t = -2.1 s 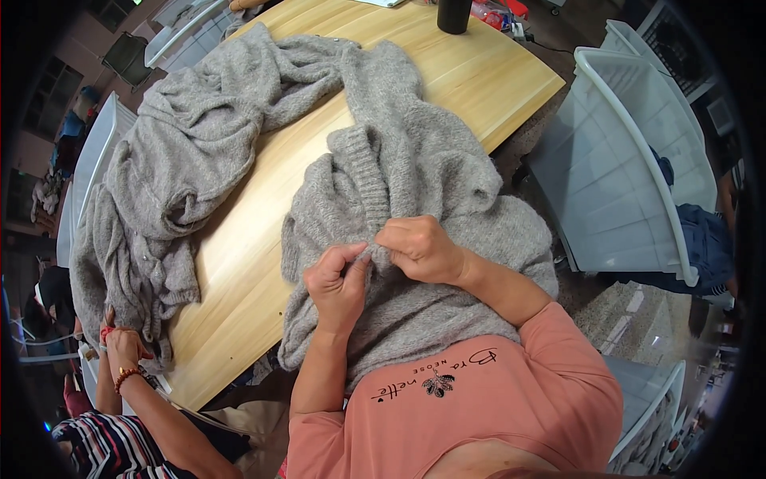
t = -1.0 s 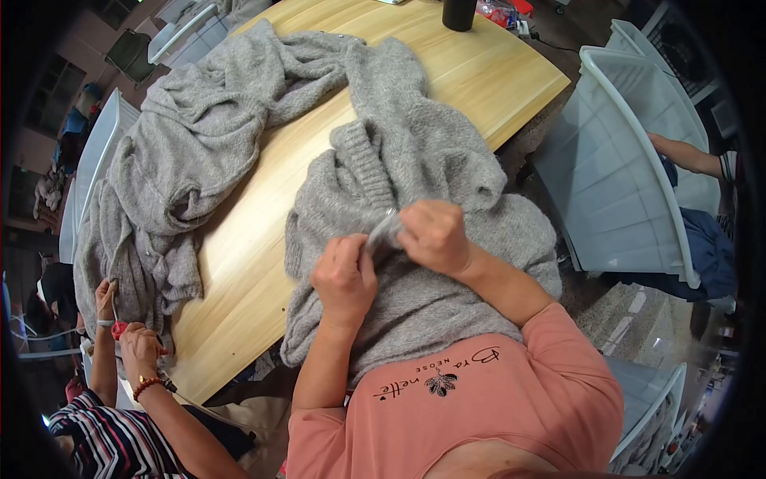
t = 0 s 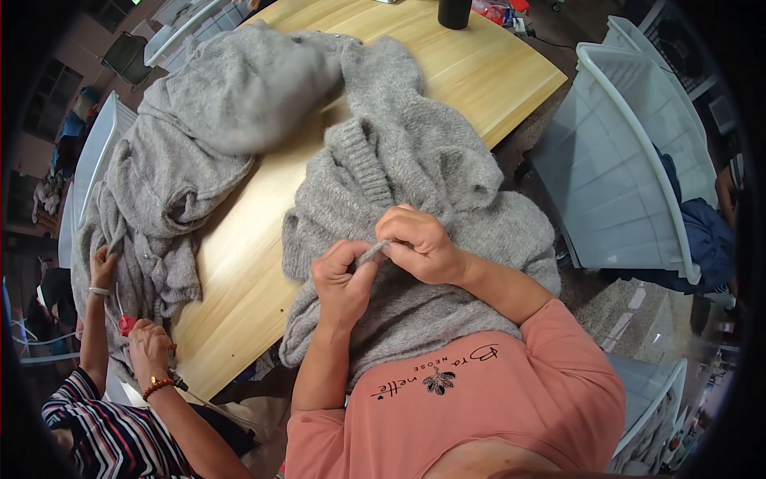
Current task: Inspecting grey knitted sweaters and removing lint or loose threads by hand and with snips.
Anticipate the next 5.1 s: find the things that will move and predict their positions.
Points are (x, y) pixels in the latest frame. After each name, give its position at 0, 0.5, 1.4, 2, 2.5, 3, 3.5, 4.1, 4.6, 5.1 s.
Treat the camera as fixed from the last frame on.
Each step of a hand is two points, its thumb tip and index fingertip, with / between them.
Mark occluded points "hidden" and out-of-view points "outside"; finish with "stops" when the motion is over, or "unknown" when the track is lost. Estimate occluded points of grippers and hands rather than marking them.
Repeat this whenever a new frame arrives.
grey knitted sweater: (390, 198) (393, 193) (395, 191) (399, 196) (441, 203) stops
left hand: (372, 253)/(372, 254) (360, 248)/(361, 247) (257, 249)/(265, 233) (370, 257)/(372, 252) (365, 258)/(371, 251) (360, 255)/(367, 253) (369, 266)/(366, 250) (365, 253)/(365, 245) (358, 256)/(363, 242) (371, 255)/(365, 246)
right hand: (387, 246)/(387, 246) (386, 245)/(384, 240) (398, 224)/(388, 197) (402, 274)/(392, 274) (400, 266)/(394, 259) (396, 268)/(388, 266) (383, 260)/(373, 248) (389, 253)/(389, 248) (382, 252)/(383, 246) (390, 252)/(388, 246)

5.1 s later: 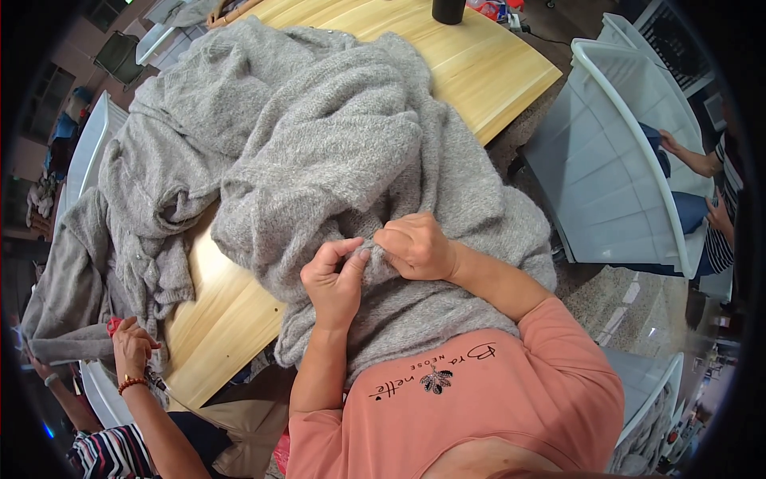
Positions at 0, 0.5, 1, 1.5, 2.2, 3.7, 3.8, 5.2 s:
left hand: (365, 251)/(359, 243) (363, 247)/(364, 248) (360, 243)/(358, 242) (366, 251)/(365, 253) (360, 242)/(364, 238) (359, 244)/(355, 238) (360, 244)/(357, 235) (346, 241)/(347, 243)

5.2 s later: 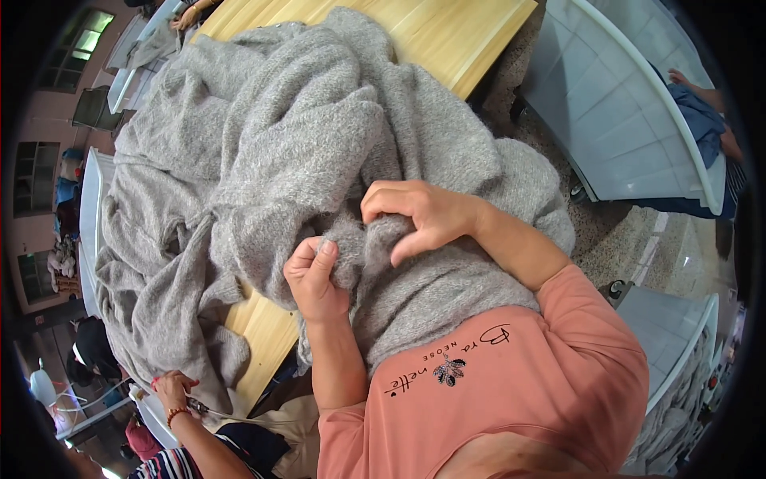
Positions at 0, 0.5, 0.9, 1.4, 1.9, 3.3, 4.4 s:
grey knitted sweater: (425, 165) (424, 175) (421, 178) (421, 179) (422, 177) (421, 178) (384, 224)
left hand: (331, 243)/(333, 244) (351, 242)/(348, 241) (351, 244)/(352, 234) (362, 252)/(355, 234) (353, 244)/(343, 235) (357, 248)/(354, 239) (341, 251)/(341, 250)
right hand: (386, 246)/(374, 223) (386, 247)/(367, 245) (380, 254)/(371, 252) (376, 252)/(372, 249) (381, 231)/(358, 227) (383, 244)/(367, 235) (398, 222)/(371, 206)

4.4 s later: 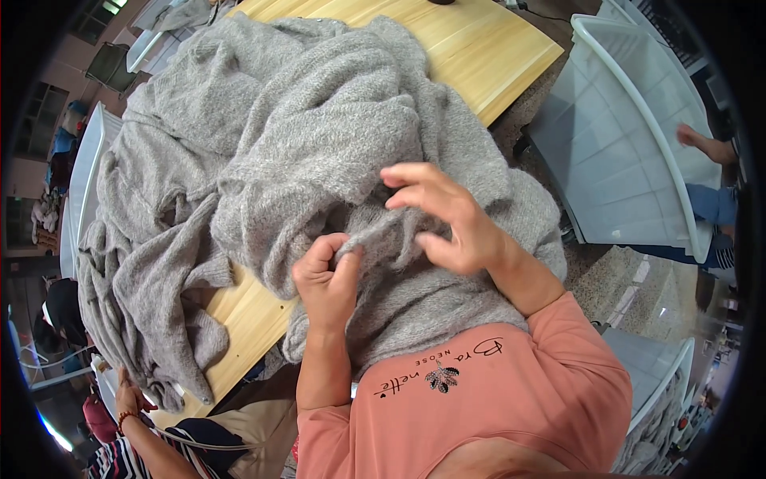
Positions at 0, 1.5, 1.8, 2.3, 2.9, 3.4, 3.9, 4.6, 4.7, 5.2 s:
grey knitted sweater: (401, 228) (443, 191) (447, 190) (396, 240) (402, 237) (398, 237) (396, 238) (390, 250) stops
left hand: (354, 247)/(354, 246) (376, 254)/(375, 254) (381, 252)/(379, 247) (305, 250)/(300, 223) (314, 244)/(316, 248) (310, 246)/(312, 240) (377, 245)/(380, 241) (374, 249)/(369, 240) stops
right hand: (417, 227)/(397, 206) (384, 246)/(386, 242) (385, 240)/(388, 240) (414, 235)/(402, 206) (457, 179)/(470, 181) (439, 200)/(425, 196) (404, 250)/(399, 248) (388, 247)/(386, 242) (387, 246)/(383, 238) (387, 245)/(389, 243)

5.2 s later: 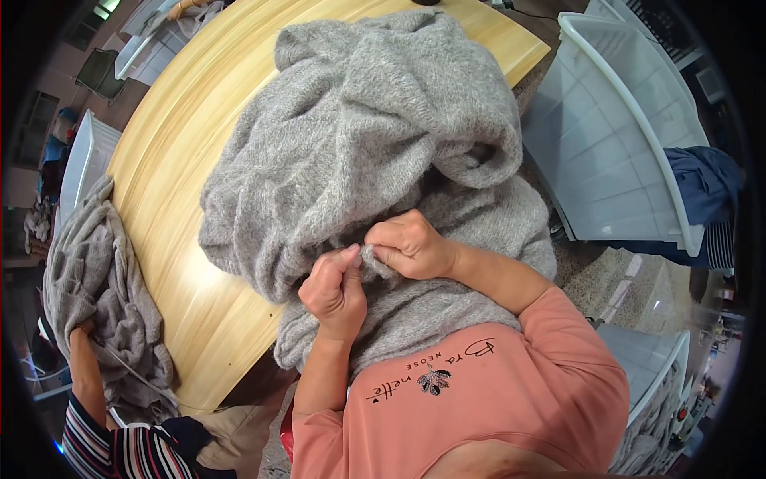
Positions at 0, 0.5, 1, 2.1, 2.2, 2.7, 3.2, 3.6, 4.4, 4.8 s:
grey knitted sweater: (376, 261) (374, 261) (370, 253) (398, 233) (398, 233) (384, 198) (424, 216) (419, 205) (673, 114) (453, 344)
grey knitted sweater: (365, 138) (365, 138) (365, 138) (402, 88) (408, 81) (214, 131) (226, 188) stops
left hand: (356, 254)/(356, 248) (354, 255)/(355, 251) (351, 255)/(358, 246) (432, 141)/(413, 88) (379, 86)/(365, 63) (169, 216)/(150, 199) (342, 184)/(337, 156) (351, 149)/(355, 141) (157, 155)/(184, 89) (193, 412)/(186, 391)
right hand: (372, 251)/(374, 248) (374, 253)/(374, 250) (378, 261)/(382, 257) (456, 150)/(453, 119) (450, 157)/(449, 128) (396, 191)/(411, 160) (521, 254)/(517, 253) (496, 264)/(493, 259) (586, 224)/(576, 161) (557, 250)/(562, 196)

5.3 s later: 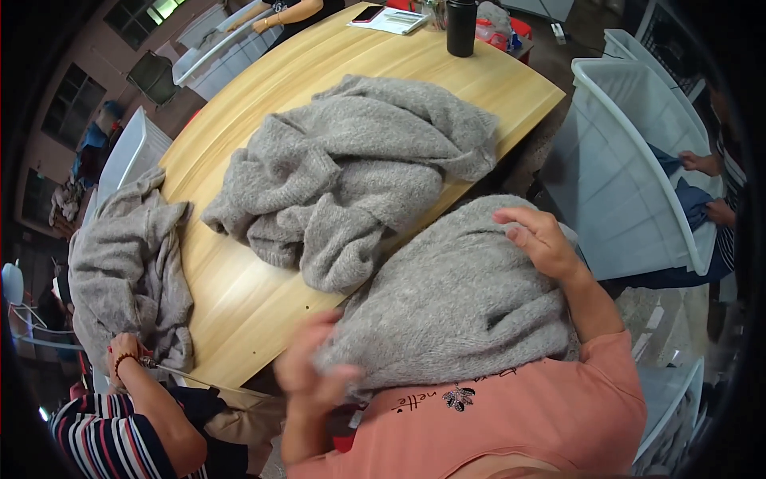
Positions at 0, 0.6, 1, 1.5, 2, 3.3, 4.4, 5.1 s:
grey knitted sweater: (455, 299) (519, 219) stops
grey knitted sweater: (395, 138) (395, 138) (378, 208) (403, 216) (386, 233) (408, 182) (413, 189) (430, 187)
grey knitted sweater: (293, 204) (293, 204) (293, 204) (293, 204) (293, 204) (293, 204) (324, 218) (327, 214)
left hand: (352, 359)/(330, 329) (392, 308)/(380, 291) (398, 337)/(392, 332) (423, 342)/(413, 328) (334, 382)/(340, 373) (415, 199)/(399, 162) (331, 188)/(294, 165) (429, 239)/(426, 238)
right hand: (505, 239)/(502, 216) (415, 240)/(403, 203) (499, 145)/(486, 132) (561, 178)/(534, 176) (462, 259)/(450, 233) (431, 240)/(421, 232) (447, 208)/(446, 161) (460, 150)/(450, 146)

